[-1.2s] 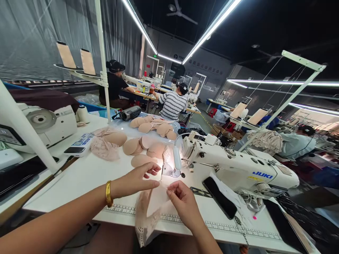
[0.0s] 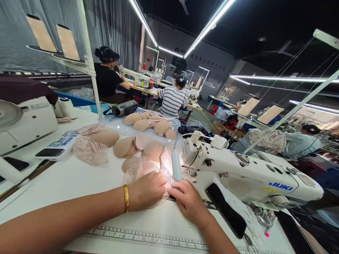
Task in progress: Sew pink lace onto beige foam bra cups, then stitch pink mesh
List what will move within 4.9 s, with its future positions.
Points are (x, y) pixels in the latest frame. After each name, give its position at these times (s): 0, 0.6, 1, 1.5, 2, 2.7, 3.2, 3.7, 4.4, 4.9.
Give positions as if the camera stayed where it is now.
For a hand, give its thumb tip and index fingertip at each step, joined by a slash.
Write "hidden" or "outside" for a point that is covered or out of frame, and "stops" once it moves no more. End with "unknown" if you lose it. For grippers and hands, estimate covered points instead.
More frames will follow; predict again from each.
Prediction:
sheer pink lace piece: (146, 175) (147, 176) (146, 175) (151, 170) (148, 163) (144, 162) (140, 207) (147, 212) (151, 209) (164, 210)
beige foam bra cup: (162, 185) (164, 184) (165, 183) (166, 180) (164, 173) (156, 163) (143, 213) (157, 219) (162, 217) (167, 212)
left hand: (160, 191)/(154, 197) (165, 190)/(161, 196) (166, 192)/(163, 195) (168, 187)/(166, 187) (168, 182)/(167, 183) (160, 179)/(166, 180) (138, 214)/(143, 212) (149, 196)/(151, 196) (155, 200)/(158, 197) (159, 252)/(167, 232)
right hand: (179, 193)/(166, 190) (182, 195)/(171, 196) (181, 194)/(172, 192) (181, 190)/(172, 186) (182, 189)/(173, 187) (175, 189)/(171, 183) (154, 222)/(156, 204) (170, 234)/(178, 208) (171, 229)/(182, 203) (172, 229)/(181, 200)

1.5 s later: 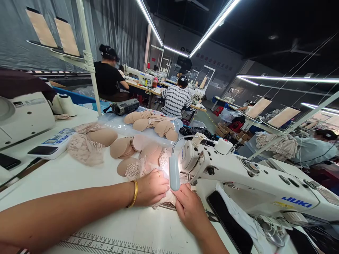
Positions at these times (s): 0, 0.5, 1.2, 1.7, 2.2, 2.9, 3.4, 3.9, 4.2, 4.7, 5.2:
sheer pink lace piece: (148, 173) (145, 165) (141, 164) (131, 218) (138, 223) (144, 219) (157, 224) (156, 223) (159, 220) (160, 219) (164, 211)
beige foam bra cup: (163, 185) (162, 176) (153, 166) (133, 225) (149, 233) (155, 230) (161, 227) (164, 205) (166, 201) (167, 199) (168, 191)
left hand: (165, 193)/(163, 193) (165, 187)/(165, 188) (156, 184)/(163, 186) (126, 228)/(134, 223) (140, 206)/(143, 205) (147, 212)/(151, 206) outside (150, 213)/(150, 215) (152, 208)/(152, 212) (153, 210)/(152, 211) (156, 196)/(153, 199)
right hand: (180, 197)/(170, 191) (181, 196)/(171, 193) (173, 197)/(168, 189) (144, 238)/(150, 213) (163, 251)/(175, 218) (164, 246)/(179, 212) (166, 245)/(178, 210) (178, 197)/(168, 196) (182, 195)/(170, 192) stops

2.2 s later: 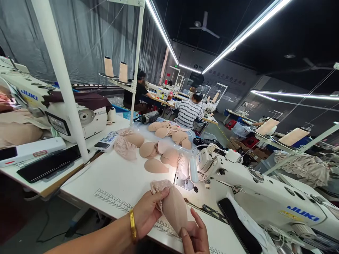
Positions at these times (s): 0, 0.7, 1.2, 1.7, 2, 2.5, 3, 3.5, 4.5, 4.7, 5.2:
sheer pink lace piece: (167, 201) (170, 200) (182, 201) (177, 208) (178, 207) (179, 206) (182, 201) (183, 199) (186, 191) (186, 188) (184, 181)
beige foam bra cup: (175, 209) (179, 208) (185, 204) (182, 197) (184, 195) (184, 193) (185, 187) (186, 183) (185, 179) (185, 179) (186, 186)
left hand: (171, 187)/(171, 188) (177, 190)/(177, 190) (181, 221)/(185, 214) (171, 200)/(172, 201) (173, 197)/(174, 200) (174, 198)/(174, 199) (176, 189)/(174, 190) (171, 182)/(173, 186) unknown
right hand: (185, 223)/(192, 207) (185, 220)/(195, 205) (186, 221)/(195, 200) (193, 193)/(185, 190) (197, 193)/(187, 188) (197, 193)/(186, 188) (198, 194)/(187, 189) (194, 200)/(185, 201) (200, 188)/(194, 184) (200, 190)/(194, 184) (200, 193)/(189, 190)

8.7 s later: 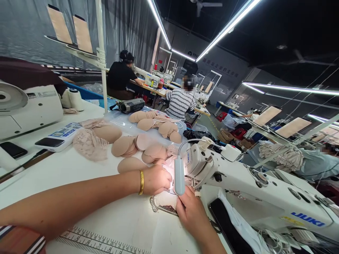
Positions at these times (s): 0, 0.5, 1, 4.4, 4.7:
pink lace mesh piece: (91, 145) (91, 145) (91, 145) (135, 250) hidden
left hand: (164, 185)/(162, 190) (177, 154)/(179, 148) (157, 151)/(157, 154) outside unknown
right hand: (182, 198)/(173, 197) (181, 198)/(174, 198) (181, 198)/(174, 195) (172, 226)/(167, 224) (205, 216)/(199, 214)

